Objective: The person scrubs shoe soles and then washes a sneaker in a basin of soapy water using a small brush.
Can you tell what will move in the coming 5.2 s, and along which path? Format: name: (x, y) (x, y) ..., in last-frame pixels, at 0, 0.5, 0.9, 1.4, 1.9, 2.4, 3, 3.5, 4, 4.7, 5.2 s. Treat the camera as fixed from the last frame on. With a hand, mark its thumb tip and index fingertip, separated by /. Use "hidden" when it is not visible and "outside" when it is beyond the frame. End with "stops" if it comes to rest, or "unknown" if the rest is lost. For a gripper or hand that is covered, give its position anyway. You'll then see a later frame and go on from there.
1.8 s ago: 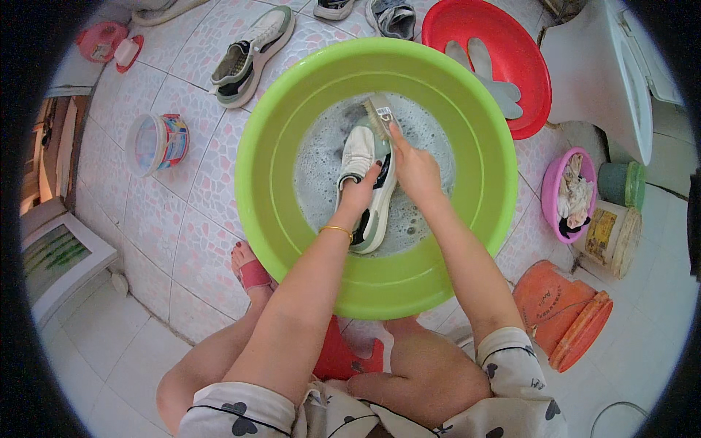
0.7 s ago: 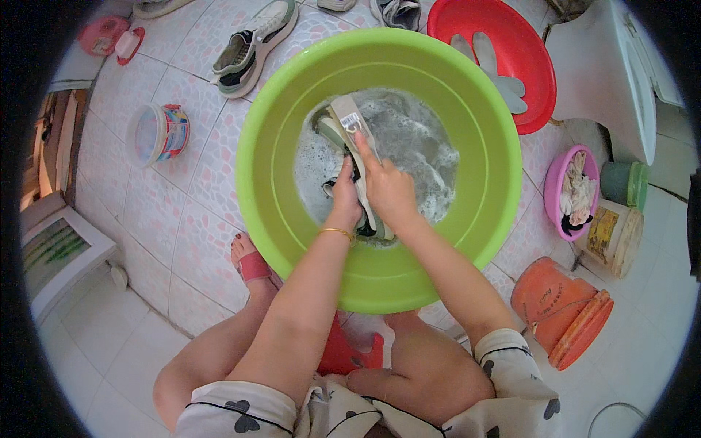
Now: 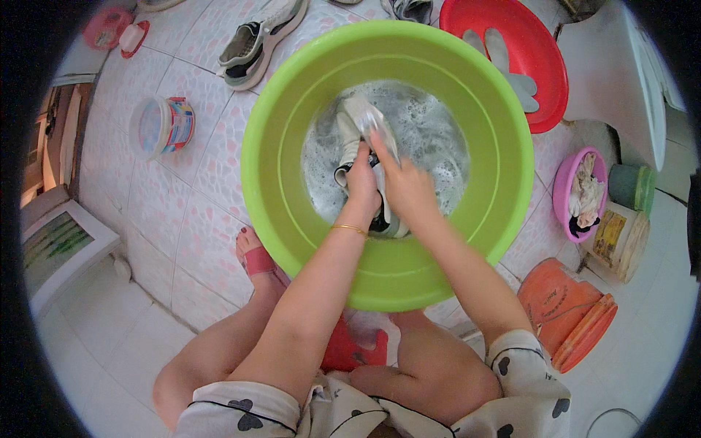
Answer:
small scrubbing brush: (370, 120) (385, 117) (398, 179) (404, 191) (404, 171) (368, 112) (379, 105) (379, 107) (407, 189) (392, 154) (414, 185)
right hand: (392, 177)/(375, 141) (404, 165)/(398, 129) (420, 221)/(404, 186) (419, 231)/(412, 199) (424, 215)/(411, 180) (392, 162)/(380, 129) (397, 159)/(387, 122) (400, 154)/(392, 120) (427, 232)/(416, 196) (409, 201)/(397, 164) (433, 221)/(428, 186)

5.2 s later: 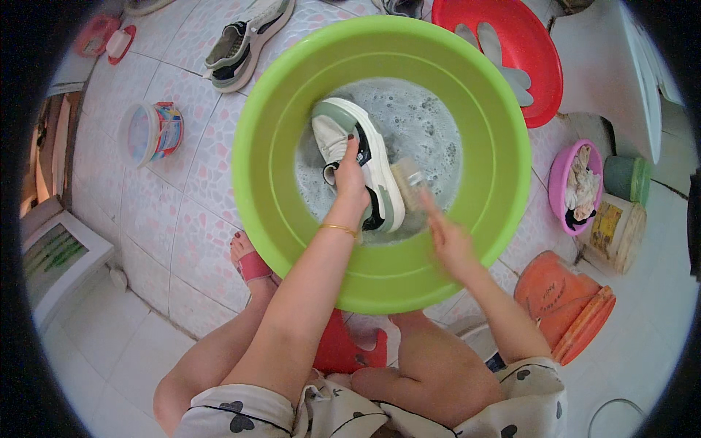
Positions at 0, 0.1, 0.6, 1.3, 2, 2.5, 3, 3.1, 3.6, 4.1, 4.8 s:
small scrubbing brush: (413, 183) (438, 156) (410, 133) (364, 93) (378, 149) (390, 104) (383, 109) (386, 112) (387, 104) (380, 137) (436, 122)
left hand: (353, 135)/(363, 133) (352, 135)/(363, 133) (349, 138)/(356, 138) (349, 141)/(364, 135) (360, 138)/(366, 142) (366, 137)/(374, 140) (369, 137)/(379, 142) (367, 138)/(379, 141) (367, 139)/(378, 139) (367, 140)/(378, 137) (355, 138)/(362, 135)
right hand: (433, 219)/(428, 183) (449, 192)/(447, 157) (411, 175)/(411, 143) (383, 148)/(365, 109) (387, 189)/(384, 156) (388, 147)/(394, 113) (383, 153)/(390, 117) (380, 157)/(389, 120) (382, 141)/(389, 108) (381, 168)/(388, 134) (435, 151)/(441, 120)

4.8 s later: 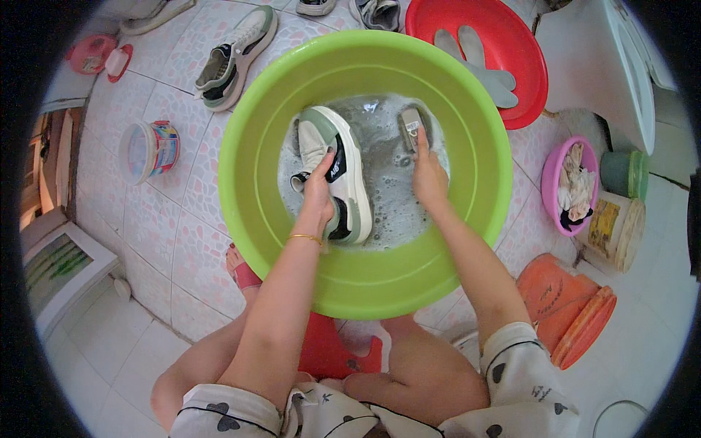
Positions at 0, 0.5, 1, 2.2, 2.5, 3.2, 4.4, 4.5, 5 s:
white, green and black sneaker: (334, 175) (327, 175) (332, 174) (350, 166) (345, 171) (335, 189) (329, 195) (333, 196) (347, 207)
small scrubbing brush: (413, 130) (351, 180) (344, 121) (401, 154) (382, 132) (370, 160) (532, 216) (523, 208) (427, 157)
left hand: (333, 152)/(341, 149) (320, 154)/(339, 152) (324, 151)/(338, 147) (353, 154)/(360, 148) (353, 172)/(358, 165) (368, 214)/(365, 213) (343, 178)/(352, 167) (350, 185)/(355, 177) (400, 215)/(400, 200)
right hand: (415, 159)/(418, 128) (362, 225)/(360, 190) (361, 158)/(355, 123) (401, 164)/(383, 173) (387, 159)/(388, 159) (392, 188)/(393, 190) (512, 256)/(501, 263) (512, 251)/(506, 265) (438, 187)/(435, 195)

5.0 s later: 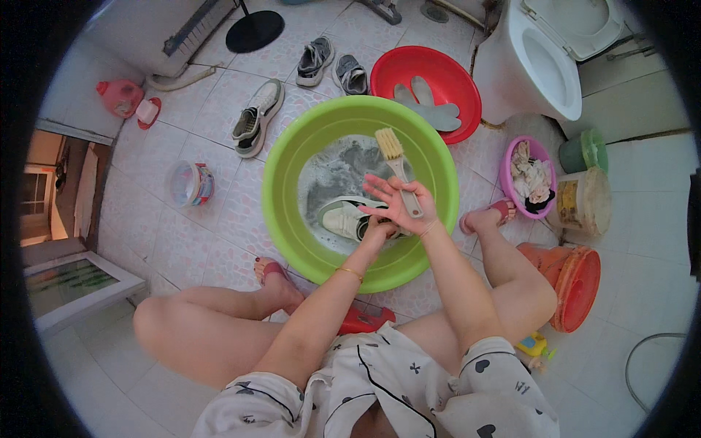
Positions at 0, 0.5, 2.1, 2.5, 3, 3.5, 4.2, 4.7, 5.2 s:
white, green and black sneaker: (353, 219) (347, 214) (350, 224) (337, 224) (340, 223) (347, 215) (352, 225) (350, 226) (349, 218)
small scrubbing brush: (396, 164) (377, 156) (361, 173) (387, 173) (364, 174) (332, 165) (349, 149) (346, 151) (335, 171)
left hand: (392, 220)/(391, 211) (370, 200)/(374, 199) (345, 210)/(335, 194) (327, 207)/(327, 201) (331, 202)/(316, 193) (338, 209)/(342, 196) (340, 185)/(334, 180) (337, 184)/(333, 179) (330, 187)/(326, 183)
right hand: (407, 182)/(406, 187) (391, 178)/(389, 187) (371, 194)/(373, 210) (392, 196)/(403, 175) (370, 189)/(371, 171) (344, 197)/(338, 172) (350, 174)/(353, 148) (347, 180)/(349, 153) (339, 208)/(341, 179)

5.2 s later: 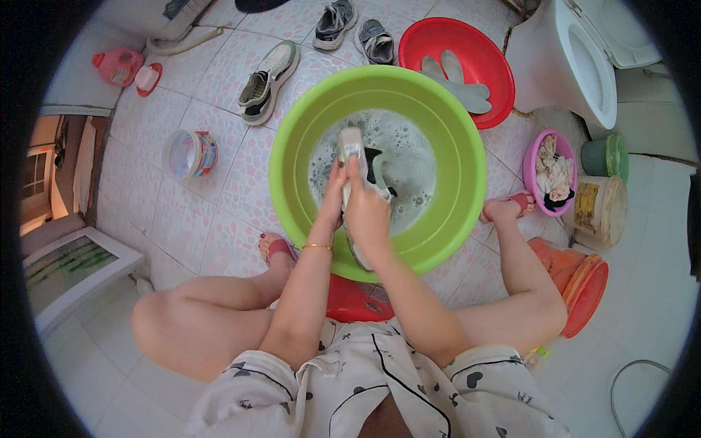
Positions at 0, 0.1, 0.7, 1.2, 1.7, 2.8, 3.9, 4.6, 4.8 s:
white, green and black sneaker: (361, 197) (359, 207) (368, 197) (360, 189) (359, 202) (376, 194) (366, 172) (352, 179) (341, 180)
small scrubbing brush: (352, 148) (361, 125) (356, 150) (346, 175) (363, 122) (362, 137) (412, 146) (422, 151) (405, 166)
left hand: (344, 164)/(339, 157) (350, 165)/(342, 154) (347, 162)/(346, 154) (333, 161)/(339, 157) (347, 164)/(342, 151) (355, 168)/(355, 154) (351, 194)/(330, 150) (335, 180)/(365, 182) (320, 183)/(352, 183)
right hand: (354, 188)/(358, 157) (361, 154)/(367, 126) (358, 197)/(363, 159) (351, 222)/(351, 186) (359, 163)/(368, 130) (364, 188)/(366, 150) (397, 160)/(399, 167) (419, 162)/(418, 170) (406, 183)/(414, 184)

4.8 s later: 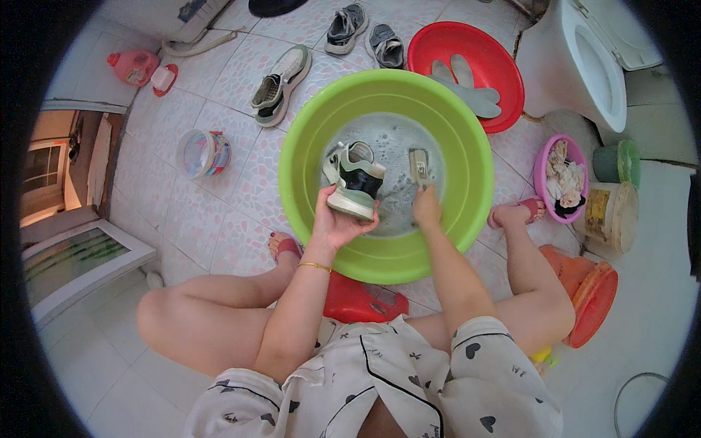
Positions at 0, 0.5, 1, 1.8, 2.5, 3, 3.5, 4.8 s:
white, green and black sneaker: (354, 181) (359, 172) (355, 157) (345, 154) (340, 155) (345, 147) (341, 152) (344, 163)
small scrubbing brush: (419, 170) (395, 166) (361, 188) (340, 177) (356, 178) (333, 145) (356, 183) (319, 161)
left hand: (333, 183)/(365, 184) (330, 163)/(359, 173) (322, 152)/(359, 159) (309, 146)/(339, 149) (315, 145)/(339, 147) (316, 136)/(350, 138) (314, 140)/(341, 145) (305, 155)/(331, 163)
right hand: (420, 186)/(427, 188) (400, 196)/(406, 173) (389, 229)/(377, 205) (373, 218)/(354, 193) (382, 221)/(367, 193) (357, 189)/(342, 157) (373, 227)/(361, 198) (332, 200)/(322, 171)

